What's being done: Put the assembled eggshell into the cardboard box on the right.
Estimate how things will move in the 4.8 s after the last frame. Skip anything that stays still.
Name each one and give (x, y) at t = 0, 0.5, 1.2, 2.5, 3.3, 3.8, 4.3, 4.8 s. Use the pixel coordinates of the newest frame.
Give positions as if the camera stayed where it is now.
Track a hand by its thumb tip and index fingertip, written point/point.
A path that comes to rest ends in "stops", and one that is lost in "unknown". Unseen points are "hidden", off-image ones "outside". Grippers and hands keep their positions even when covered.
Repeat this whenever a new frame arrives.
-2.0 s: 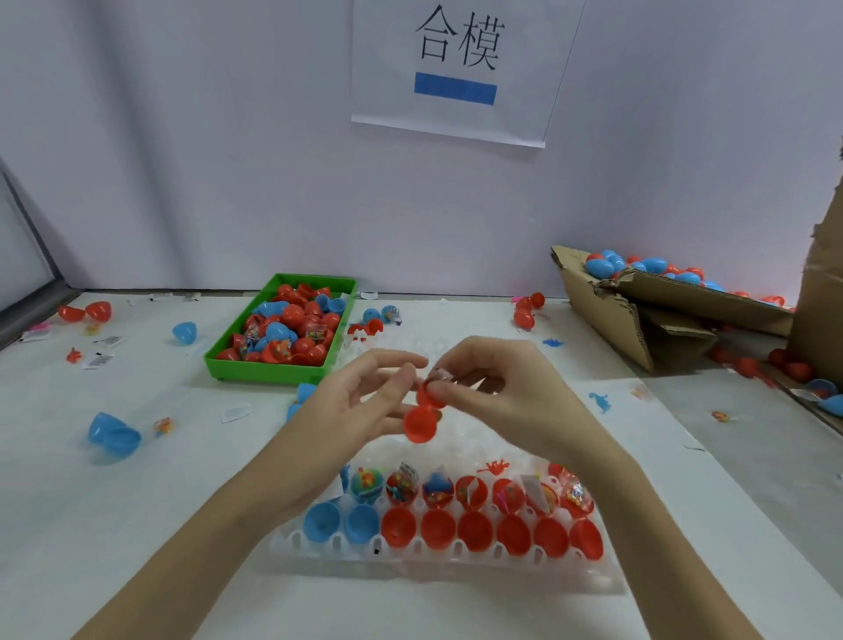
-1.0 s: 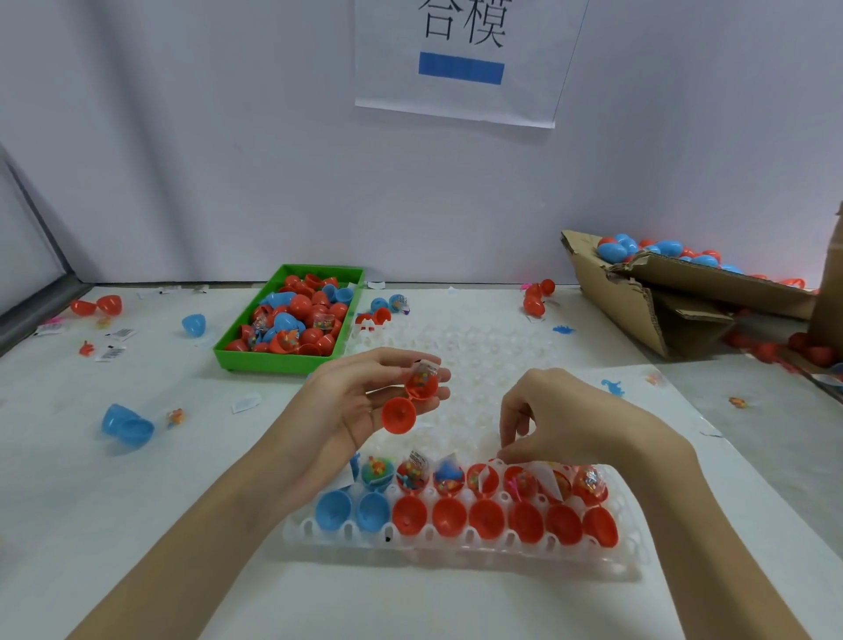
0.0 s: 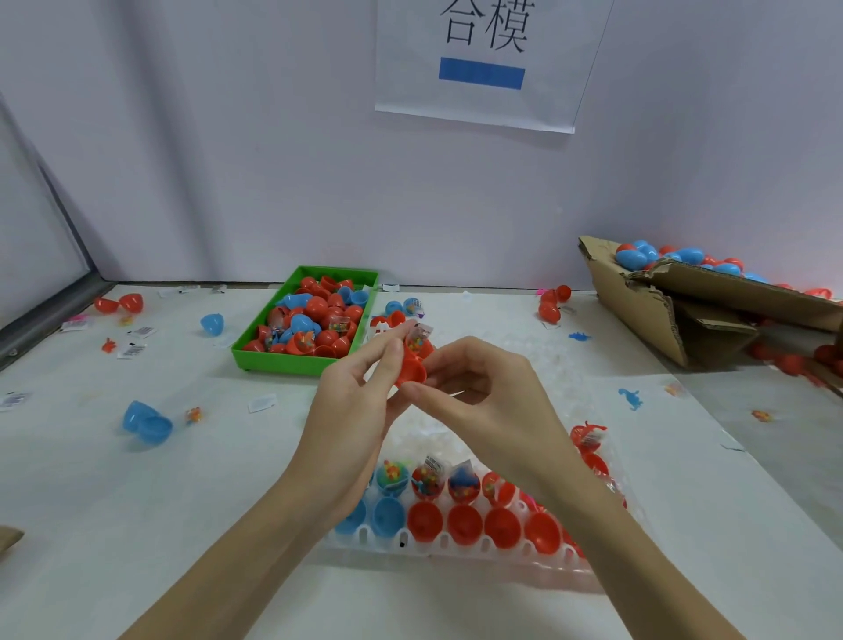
red plastic eggshell: (414, 363) (442, 349) (426, 350) (424, 342) (433, 344) (445, 354) (440, 353) (626, 217)
left hand: (392, 341)/(414, 318) (437, 362)/(434, 346) (430, 361)/(427, 326) (446, 362)/(430, 311) (443, 359)/(428, 320) (430, 337)/(433, 335) (416, 339)/(442, 351) (336, 307)/(372, 338)
right hand: (404, 388)/(417, 370) (468, 326)/(444, 349) (451, 335)/(434, 332) (437, 332)/(387, 351) (460, 324)/(395, 346) (411, 375)/(443, 323) (426, 369)/(422, 324) (606, 210)/(585, 208)

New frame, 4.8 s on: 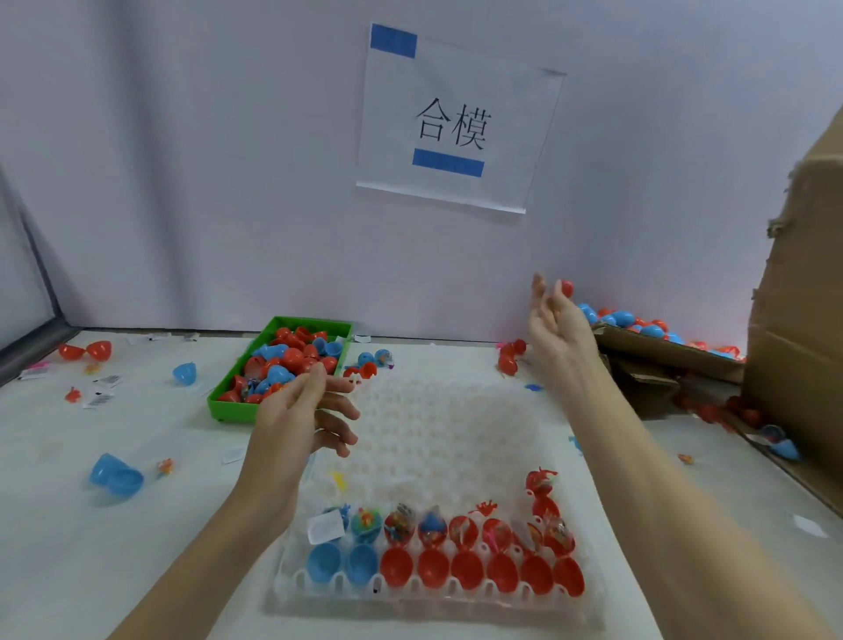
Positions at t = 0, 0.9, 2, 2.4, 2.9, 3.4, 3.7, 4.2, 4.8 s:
blue plastic eggshell: (328, 546) (328, 546) (324, 545) (328, 533) (360, 443) (387, 419) (394, 419) (392, 409) (391, 406)
left hand: (320, 363)/(351, 391) (365, 472)/(357, 468) (343, 521)/(353, 503) (335, 507)/(345, 487) (354, 426)/(368, 400) (366, 409)/(384, 392) (379, 422)/(402, 392) (390, 412)/(383, 383) (383, 401)/(390, 388)
right hand: (551, 283)/(534, 280) (442, 420)/(427, 423) (408, 436)/(394, 443) (406, 437)/(391, 444) (352, 457)/(358, 419) (391, 422)/(394, 399) (399, 417)/(394, 393) (404, 410)/(399, 390) (399, 407)/(400, 390)

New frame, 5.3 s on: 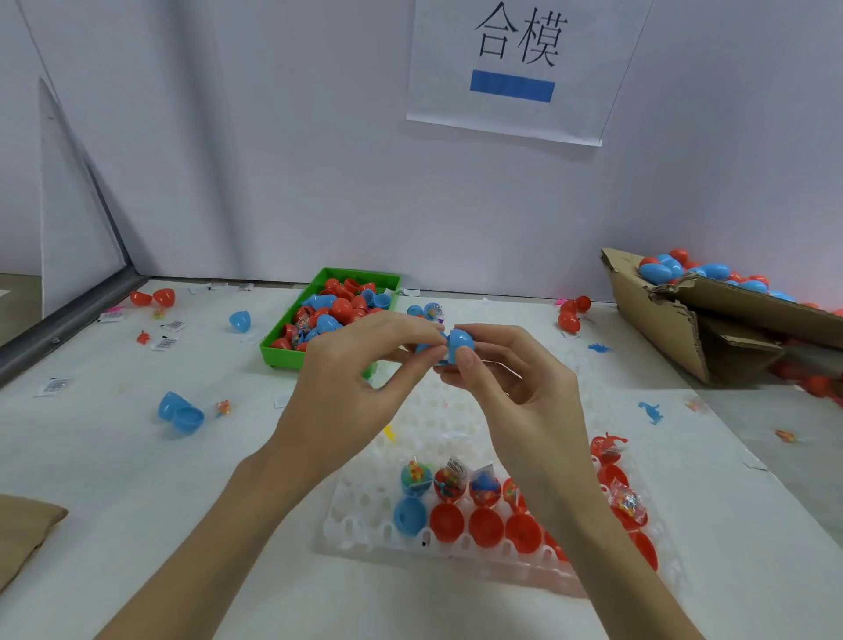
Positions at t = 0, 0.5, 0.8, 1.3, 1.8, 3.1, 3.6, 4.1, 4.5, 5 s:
blue plastic eggshell: (449, 347) (440, 347) (451, 339) (444, 345) (452, 351) (449, 362) (491, 319) (788, 261) hidden hidden
left hand: (436, 347)/(440, 331) (439, 347)/(428, 317) (442, 356)/(446, 318) (456, 363)/(459, 316) (460, 371)/(469, 322) (458, 379)/(465, 332) (398, 320)/(410, 291) (435, 415)/(443, 423) (421, 486)/(430, 462) (425, 480)/(438, 458)
right hand: (460, 350)/(458, 331) (447, 362)/(451, 335) (464, 351)/(465, 326) (462, 349)/(434, 339) (468, 343)/(425, 344) (463, 348)/(422, 346) (499, 321)/(474, 324) (536, 304)/(511, 297) (500, 346)/(469, 347) (490, 355)/(460, 361)

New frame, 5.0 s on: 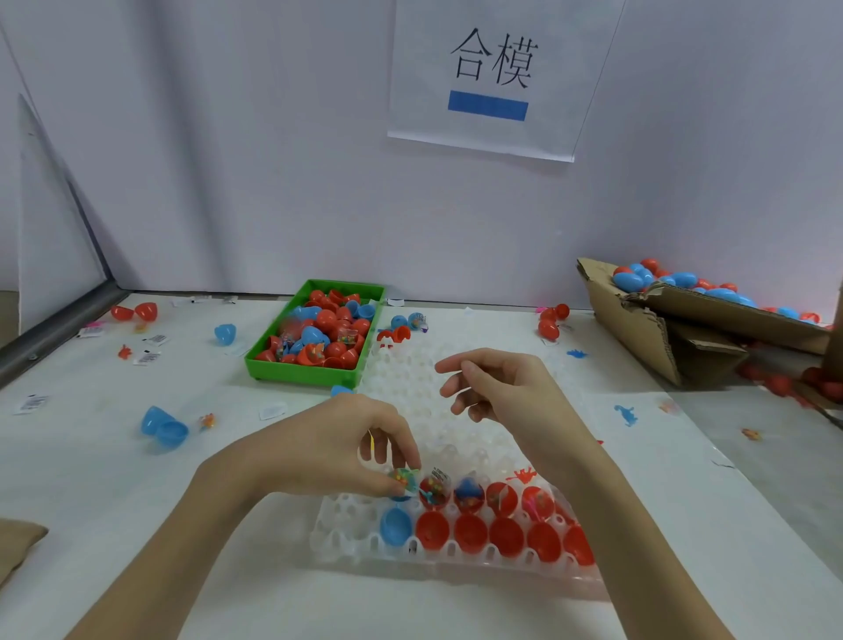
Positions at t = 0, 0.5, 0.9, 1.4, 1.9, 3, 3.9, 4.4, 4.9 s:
blue plastic eggshell with colorful toy: (400, 508) (392, 387) (408, 384) (412, 404) (387, 393) (414, 378) (423, 364) (404, 361) (412, 357)
small blue toy figure: hidden (391, 373) (405, 369) (421, 386) (428, 438) (422, 487) (422, 487) hidden hidden
left hand: (409, 486)/(421, 464) (387, 370)/(383, 362) (397, 366)/(396, 358) (411, 378)/(413, 373) (388, 369)/(387, 360) (401, 365)/(406, 354) (407, 364)/(419, 338) (395, 364)/(401, 343) (398, 348)/(419, 332)
right hand: (470, 363)/(441, 370) (431, 378)/(422, 369) (407, 402)/(409, 375) (426, 384)/(424, 383) (428, 428)/(429, 431) (415, 392)/(418, 375) (437, 373)/(423, 332) (414, 377)/(409, 339) (427, 369)/(421, 335)

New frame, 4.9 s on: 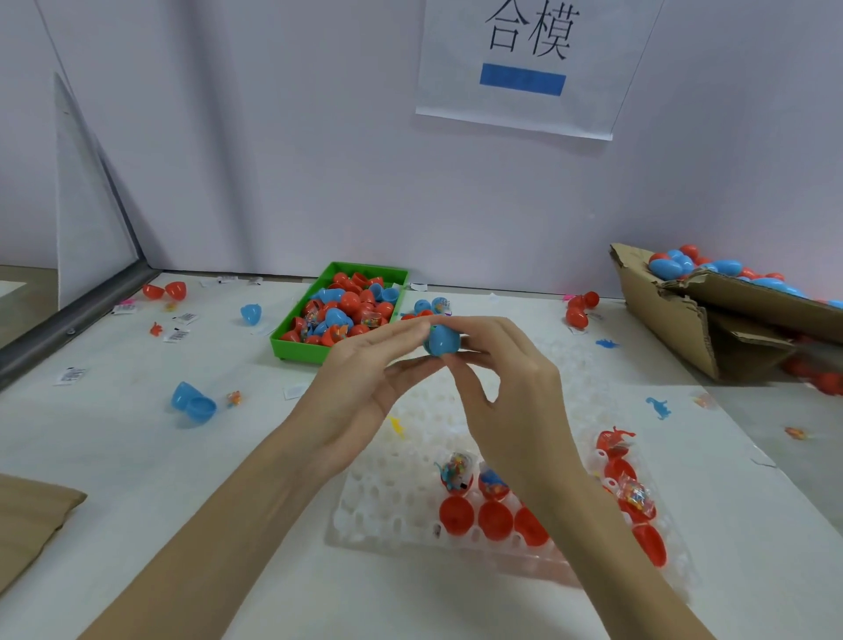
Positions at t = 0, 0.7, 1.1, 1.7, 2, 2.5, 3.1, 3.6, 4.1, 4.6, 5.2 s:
blue plastic eggshell with colorful toy: (441, 339) (451, 322) (451, 322) (450, 321) (452, 318) (441, 327) (443, 340) stops
left hand: (425, 331)/(446, 315) (447, 336)/(443, 290) (443, 338)/(447, 300) (443, 329)/(452, 283) (440, 336)/(448, 282) (441, 331)/(456, 302) (456, 357)/(443, 315) (451, 360)/(457, 306) (452, 360)/(461, 304) (449, 355)/(457, 302) (440, 353)/(460, 301)
right hand: (455, 352)/(450, 318) (475, 335)/(462, 301) (469, 338)/(470, 301) (459, 341)/(461, 316) (464, 335)/(463, 313) (464, 324)/(426, 323) (468, 329)/(442, 333) (464, 330)/(417, 335) (466, 329)/(424, 323) (467, 335)/(452, 309) (461, 343)/(436, 314)

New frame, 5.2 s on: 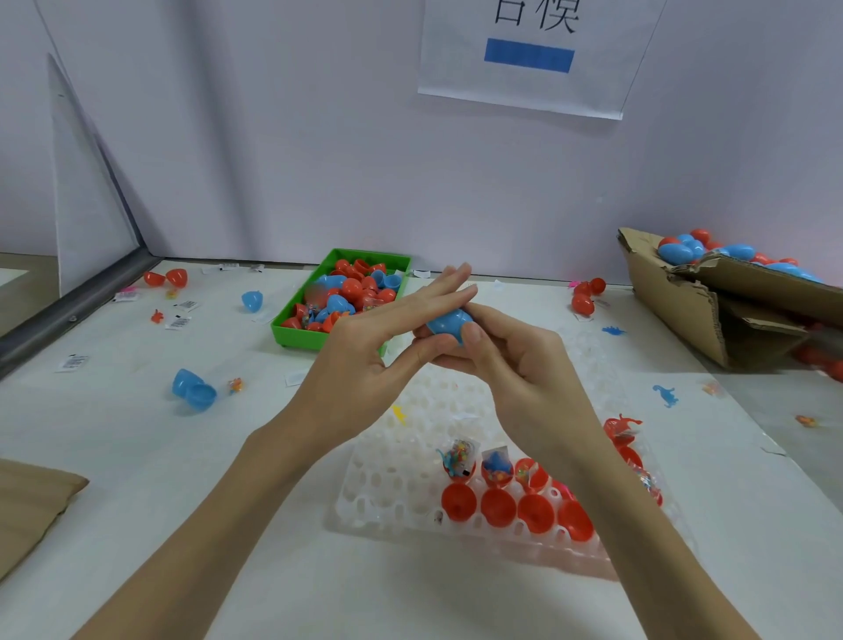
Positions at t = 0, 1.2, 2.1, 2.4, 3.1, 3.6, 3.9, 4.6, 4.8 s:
left hand: (442, 339)/(463, 285) (445, 345)/(446, 295) (456, 337)/(448, 265) (428, 301)/(451, 316) (438, 310)/(474, 332) (432, 310)/(483, 320) (441, 316)/(494, 322) (437, 299)/(499, 321) (438, 300)/(491, 332)
right hand: (463, 327)/(438, 299) (451, 328)/(437, 309) (441, 335)/(457, 279) (429, 345)/(454, 303) (455, 350)/(447, 305) (428, 347)/(453, 286) (440, 342)/(458, 305) (430, 345)/(447, 281) (430, 353)/(448, 286)

